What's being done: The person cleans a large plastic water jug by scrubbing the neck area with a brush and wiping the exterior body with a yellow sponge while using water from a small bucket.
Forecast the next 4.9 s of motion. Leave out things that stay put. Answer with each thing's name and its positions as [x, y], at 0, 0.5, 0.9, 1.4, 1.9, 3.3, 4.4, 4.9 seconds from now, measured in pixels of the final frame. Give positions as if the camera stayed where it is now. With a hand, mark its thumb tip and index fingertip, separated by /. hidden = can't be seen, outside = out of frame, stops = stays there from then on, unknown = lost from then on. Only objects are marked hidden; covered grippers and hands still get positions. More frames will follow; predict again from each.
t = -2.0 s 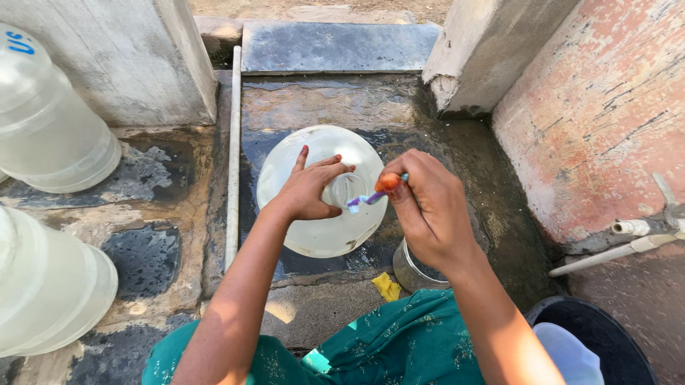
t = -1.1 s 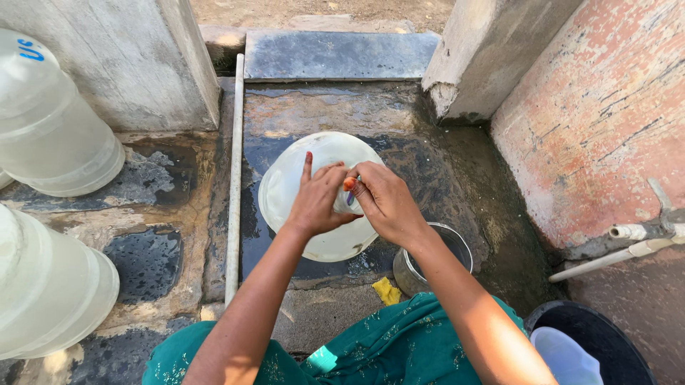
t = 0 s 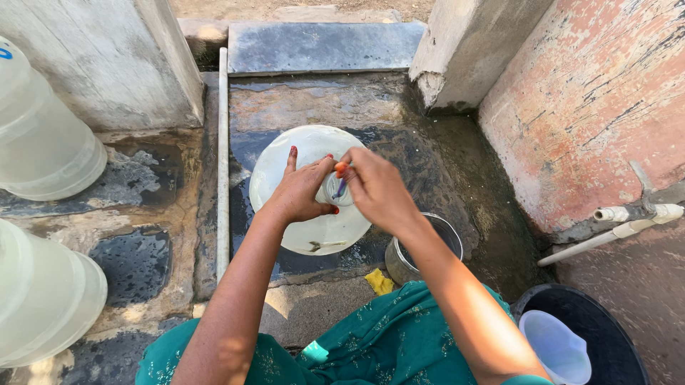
purple and teal toothbrush: [344, 183] [345, 186] [358, 182] [353, 181] [347, 185] stops
left hand: [334, 214]/[335, 164] [335, 216]/[336, 167] [334, 215]/[337, 169] [333, 215]/[338, 170] [348, 212]/[334, 162] [327, 217]/[340, 174] [326, 214]/[338, 169] [351, 208]/[334, 159]
right hand: [343, 165]/[344, 165] [341, 167]/[348, 169] [369, 163]/[368, 167] [357, 158]/[359, 166] [343, 166]/[350, 175] [351, 157]/[353, 161] [349, 161]/[347, 164] [342, 165]/[341, 167]

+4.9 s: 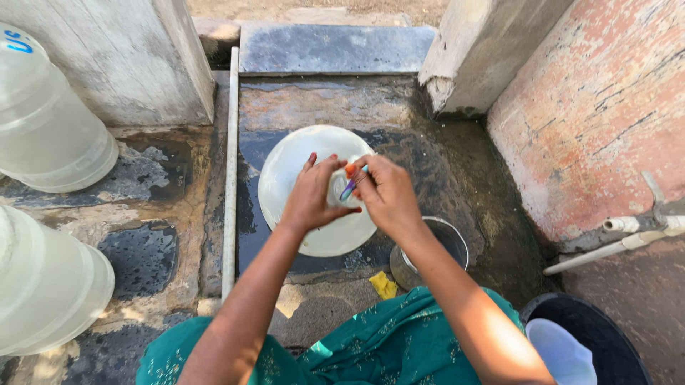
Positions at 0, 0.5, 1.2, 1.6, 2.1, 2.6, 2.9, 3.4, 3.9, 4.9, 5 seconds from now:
purple and teal toothbrush: [352, 184] [347, 185] [347, 184] [374, 174] [383, 170] [375, 175] [356, 180] [361, 178] [376, 174] [374, 180] [366, 179]
large translucent plastic water jug: [322, 191] [302, 195] [323, 195] stops
left hand: [358, 210]/[343, 162] [346, 211]/[345, 168] [349, 210]/[350, 162] [343, 204]/[344, 161] [347, 203]/[350, 164] [348, 206]/[353, 169] [350, 209]/[357, 171] [357, 202]/[344, 158] [344, 212]/[356, 165] [342, 209]/[351, 167] [341, 209]/[350, 166]
right hand: [352, 167]/[351, 169] [349, 181]/[343, 176] [351, 177]/[347, 171] [391, 164]/[386, 162] [402, 156]/[395, 154] [389, 156]/[383, 163] [360, 165]/[359, 165] [368, 159]/[368, 163] [390, 151]/[385, 162] [391, 165]/[387, 166] [379, 168]/[375, 164]

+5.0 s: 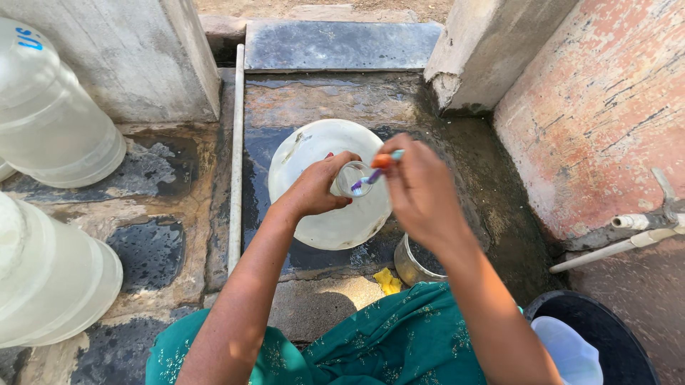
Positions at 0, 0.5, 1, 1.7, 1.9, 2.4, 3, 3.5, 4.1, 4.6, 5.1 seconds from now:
purple and teal toothbrush: [376, 174] [379, 174] [378, 177] [385, 179] [364, 181] [359, 185] [360, 181] [387, 179] stops
left hand: [349, 204]/[358, 162] [356, 198]/[350, 140] [357, 206]/[361, 163] [348, 203]/[356, 164] [350, 205]/[354, 163] [351, 207]/[356, 168] [368, 199]/[344, 156] [348, 213]/[356, 164] [350, 207]/[357, 164] [351, 203]/[356, 160] [363, 201]/[350, 160]
right hand: [389, 163]/[384, 159] [388, 162]/[390, 163] [388, 160]/[388, 163] [392, 169]/[394, 170] [364, 166]/[368, 163] [362, 174]/[365, 171] [365, 172]/[364, 169] [400, 162]/[401, 168] [390, 158]/[389, 164] [395, 167]/[393, 168] [393, 171]/[396, 172]

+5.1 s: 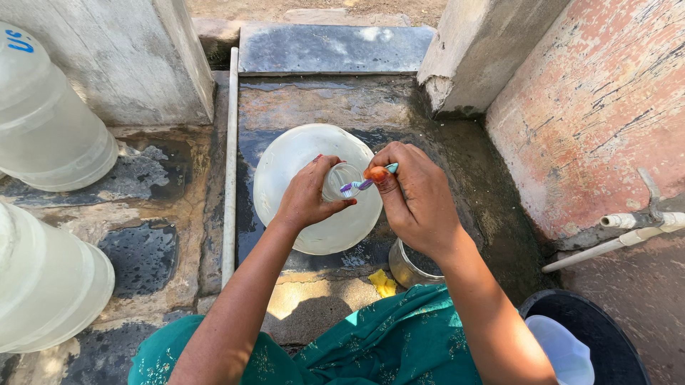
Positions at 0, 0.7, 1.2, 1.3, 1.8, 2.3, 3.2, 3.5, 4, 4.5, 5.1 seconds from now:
purple and teal toothbrush: [368, 182] [363, 186] [365, 182] [351, 184] [365, 183] [368, 174] [355, 177] [373, 178] [355, 179] [350, 184] [353, 185]
left hand: [352, 203]/[338, 163] [336, 216]/[346, 171] [335, 212]/[343, 170] [335, 211]/[344, 172] [343, 206]/[342, 162] [340, 207]/[344, 163] [349, 206]/[358, 165] [350, 205]/[355, 164] [346, 198]/[340, 157] [345, 214]/[355, 165] [346, 213]/[354, 176]
right hand: [376, 173]/[379, 173] [377, 172]/[374, 169] [376, 165]/[377, 172] [355, 166]/[356, 169] [379, 167]/[375, 175] [387, 154]/[381, 167] [351, 157]/[355, 165] [384, 161]/[382, 173] [362, 164]/[363, 169] [348, 170]/[350, 172] [349, 170]/[355, 173]

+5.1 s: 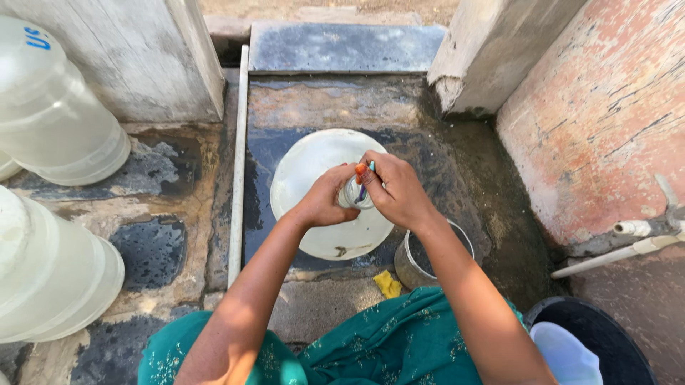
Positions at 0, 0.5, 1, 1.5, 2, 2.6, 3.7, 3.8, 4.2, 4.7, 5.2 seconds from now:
large translucent plastic water jug: [334, 195] [328, 208] [326, 209] [325, 209] [326, 207] [325, 210] [325, 206] stops
right hand: [361, 170]/[367, 173] [333, 202]/[365, 191] [349, 189]/[364, 187] [341, 196]/[365, 189] [333, 210]/[358, 190] [357, 193]/[365, 188] [391, 162]/[381, 168] [377, 166]/[370, 170] [360, 173]/[362, 174] [361, 174]/[362, 175] [366, 170]/[368, 172]

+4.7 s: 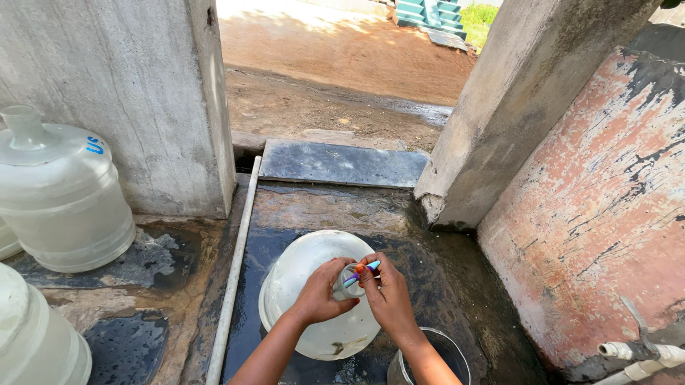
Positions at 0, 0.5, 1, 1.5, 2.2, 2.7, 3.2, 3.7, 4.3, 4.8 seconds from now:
right hand: [360, 267]/[361, 268] [365, 264]/[366, 266] [362, 265]/[363, 267] [361, 265]/[362, 269] [373, 261]/[374, 263] [364, 264]/[365, 266] [361, 265]/[364, 267] [358, 267]/[357, 266] [373, 278]/[369, 277] [364, 272]/[361, 272]

